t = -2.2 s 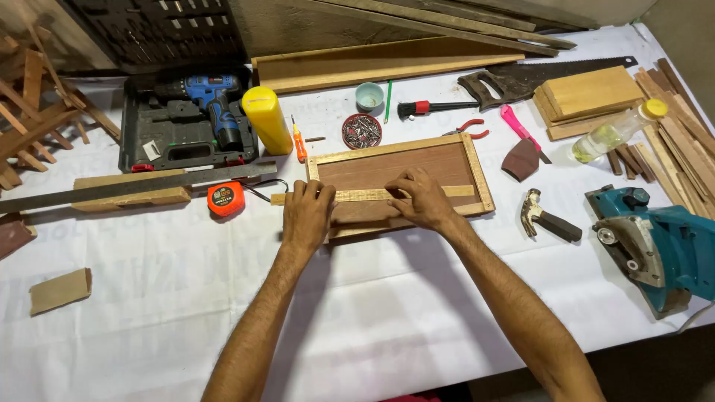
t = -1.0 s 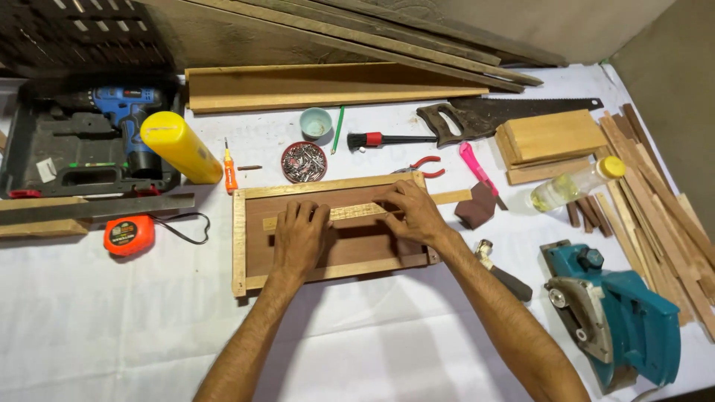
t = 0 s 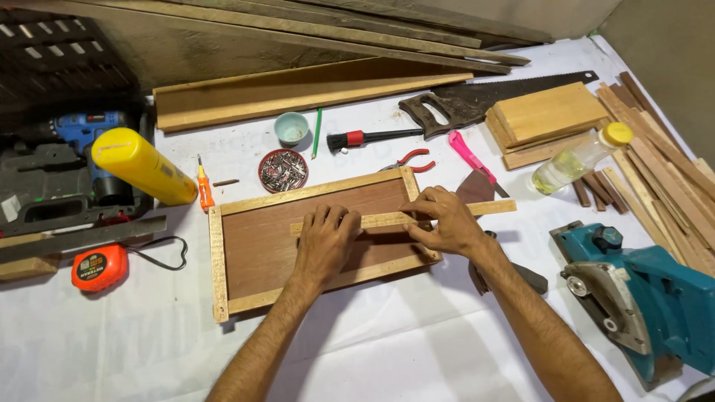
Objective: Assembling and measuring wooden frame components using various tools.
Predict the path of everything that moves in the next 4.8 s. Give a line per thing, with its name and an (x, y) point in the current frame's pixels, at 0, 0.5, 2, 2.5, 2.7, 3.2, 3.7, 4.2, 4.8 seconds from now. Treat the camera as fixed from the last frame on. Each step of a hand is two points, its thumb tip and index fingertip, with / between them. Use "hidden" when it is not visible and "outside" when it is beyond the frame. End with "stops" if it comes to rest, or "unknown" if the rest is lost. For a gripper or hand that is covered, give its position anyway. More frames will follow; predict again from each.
thin light wooden strip: (401, 219) (473, 198) (492, 190) (434, 198) (423, 200) (421, 199) (387, 214) (310, 228) (307, 228)
left hand: (360, 232)/(353, 222) (388, 219)/(374, 196) (422, 222)/(407, 227) (429, 223)/(411, 229) (423, 223)/(406, 229) (323, 225)/(307, 226) (227, 277)/(208, 268) (221, 270)/(205, 270) (221, 269)/(205, 264)
right hand: (408, 225)/(405, 209) (443, 210)/(434, 196) (478, 198)/(469, 190) (427, 206)/(424, 197) (419, 205)/(415, 195) (387, 215)/(380, 204) (354, 228)/(344, 218) (271, 246)/(259, 235) (264, 250)/(252, 237)

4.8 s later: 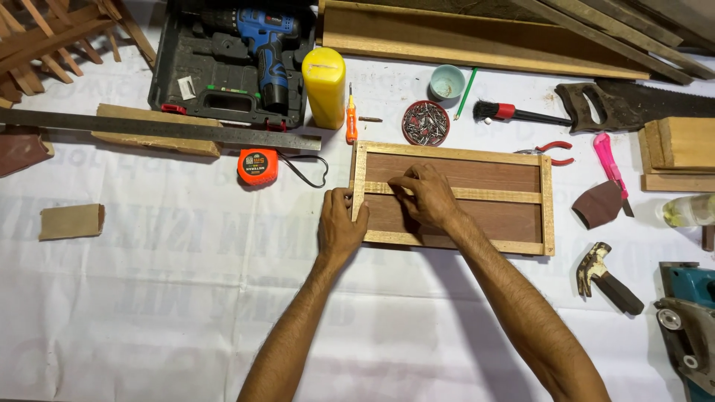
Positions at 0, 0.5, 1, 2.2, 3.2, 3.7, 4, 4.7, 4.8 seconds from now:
left hand: (365, 204)/(350, 194) (365, 206)/(353, 191) (434, 188)/(423, 168) (530, 207)/(529, 196) (534, 209)/(532, 197) (486, 184)/(479, 167) (433, 134)/(425, 118) (421, 123)/(417, 119) (424, 121)/(418, 120)
right hand: (401, 197)/(393, 181) (401, 197)/(393, 182) (490, 188)/(490, 176) (558, 217)/(556, 200) (559, 220)/(557, 205) (541, 184)/(544, 171) (471, 144)/(474, 137) (437, 131)/(440, 131) (438, 128)/(439, 130)

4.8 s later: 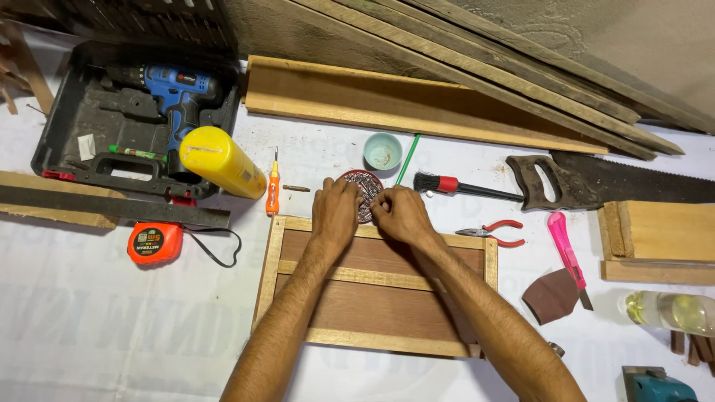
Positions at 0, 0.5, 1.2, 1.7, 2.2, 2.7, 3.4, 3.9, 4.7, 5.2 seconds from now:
claw hammer with black handle: (555, 351) (555, 351) (555, 351) (555, 351) (537, 368) (548, 313) (519, 299) (516, 300) (548, 321) (542, 326)
small metal nail: hidden (378, 195) (597, 361) (631, 385) (524, 339) (489, 310) (493, 299) (494, 296) (498, 302) (500, 303)
left hand: (360, 197)/(355, 194) (363, 201)/(356, 192) (606, 374)/(598, 366) (642, 387)/(639, 383) (529, 344)/(520, 337) (487, 309)/(484, 308) (487, 301)/(486, 298) (492, 298)/(487, 293) (499, 304)/(493, 298) (499, 305)/(494, 299)
right hand: (375, 206)/(377, 207) (384, 200)/(381, 200) (611, 344)/(588, 345) outside outside/(570, 391) (537, 340)/(554, 336) (502, 323)/(521, 317) (502, 324)/(520, 321) (559, 345)/(555, 330) (549, 349)/(546, 346)

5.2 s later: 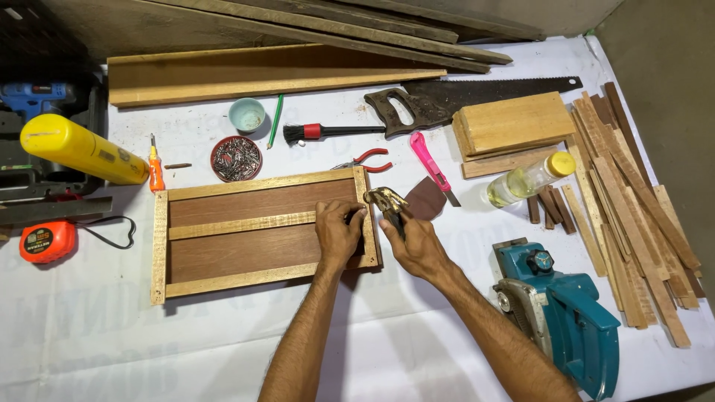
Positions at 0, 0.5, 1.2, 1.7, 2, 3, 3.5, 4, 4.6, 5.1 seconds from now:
claw hammer with black handle: (392, 214) (397, 209) (390, 213) (391, 209) (391, 211) (419, 233) (424, 240) (415, 232) (407, 258) (407, 264)
left hand: (364, 211)/(360, 208) (365, 220)/(360, 212) (373, 230)/(357, 204) (372, 230)/(357, 205) (371, 231)/(357, 205) (360, 235)/(356, 224) (362, 270)/(361, 251) stops
right hand: (384, 223)/(391, 226) (390, 217)/(396, 220) (381, 224)/(387, 227) (384, 218)/(390, 224) (386, 219)/(392, 229) (415, 248)/(423, 229) (368, 271)/(370, 254) (408, 249)/(412, 226) (399, 266)/(405, 264) (405, 274)/(409, 263)

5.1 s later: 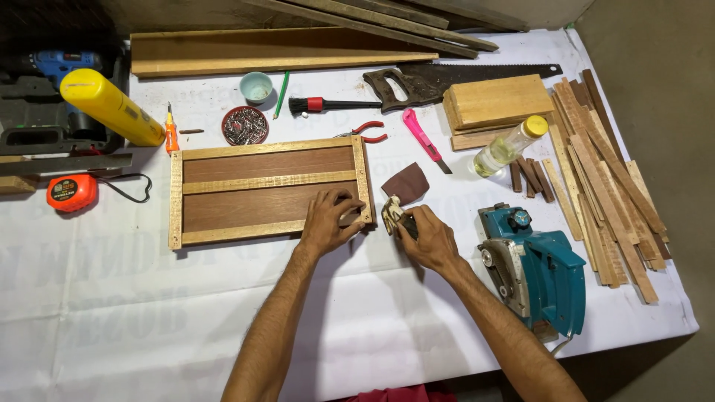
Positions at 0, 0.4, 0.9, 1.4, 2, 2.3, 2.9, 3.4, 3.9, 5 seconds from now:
claw hammer with black handle: (403, 222) (407, 226) (395, 244) (395, 244) (395, 244) (395, 244) (395, 244) (395, 244) (407, 237) (421, 220)
small metal nail: hidden hidden hidden hidden hidden hidden (269, 104) (383, 176) (373, 206) (357, 214)
left hand: (362, 227)/(360, 207) (359, 229)/(359, 208) (245, 146)/(240, 140) (242, 136)/(241, 124) (242, 136)/(239, 126) (240, 137)/(239, 125) (268, 120)/(275, 110) (380, 177)/(378, 169) (370, 204)/(370, 202) (358, 208)/(361, 207)
right hand: (402, 227)/(406, 218) (399, 231)/(408, 219) (287, 144)/(293, 139) (256, 128)/(261, 123) (257, 131)/(260, 129) (258, 124)/(262, 128) (284, 100)/(291, 117) (389, 164)/(387, 180) (412, 258)/(420, 237) (421, 238)/(430, 230)

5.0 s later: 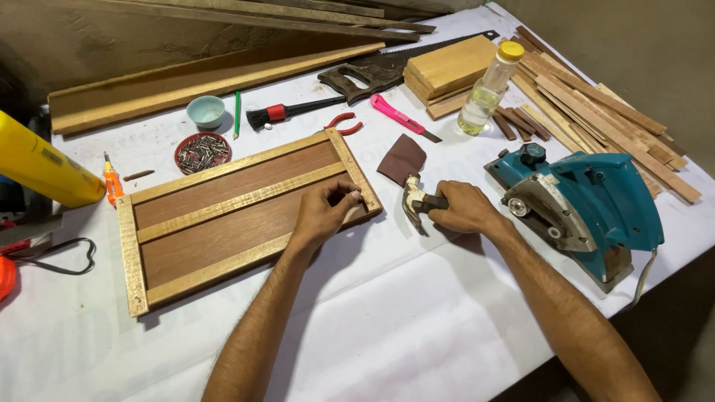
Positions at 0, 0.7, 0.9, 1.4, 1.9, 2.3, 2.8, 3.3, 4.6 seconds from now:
claw hammer with black handle: (428, 202) (422, 179) (409, 186) (407, 188) (400, 198) (399, 201) (408, 186) (408, 190) (396, 199)
left hand: (356, 198)/(358, 196) (363, 204)/(363, 201) (365, 207)/(361, 203) (366, 208)/(362, 204) (366, 210)/(361, 203) (365, 210)/(361, 204) (354, 188)/(349, 153) (365, 196)/(343, 154) (363, 192)/(345, 150)
right hand: (438, 217)/(444, 206) (414, 189)/(423, 199) (407, 196)/(418, 209) (405, 200)/(419, 215) (399, 211)/(406, 215) (397, 213)/(406, 225) (408, 195)/(418, 212) (406, 197)/(416, 213) (391, 210)/(400, 216)

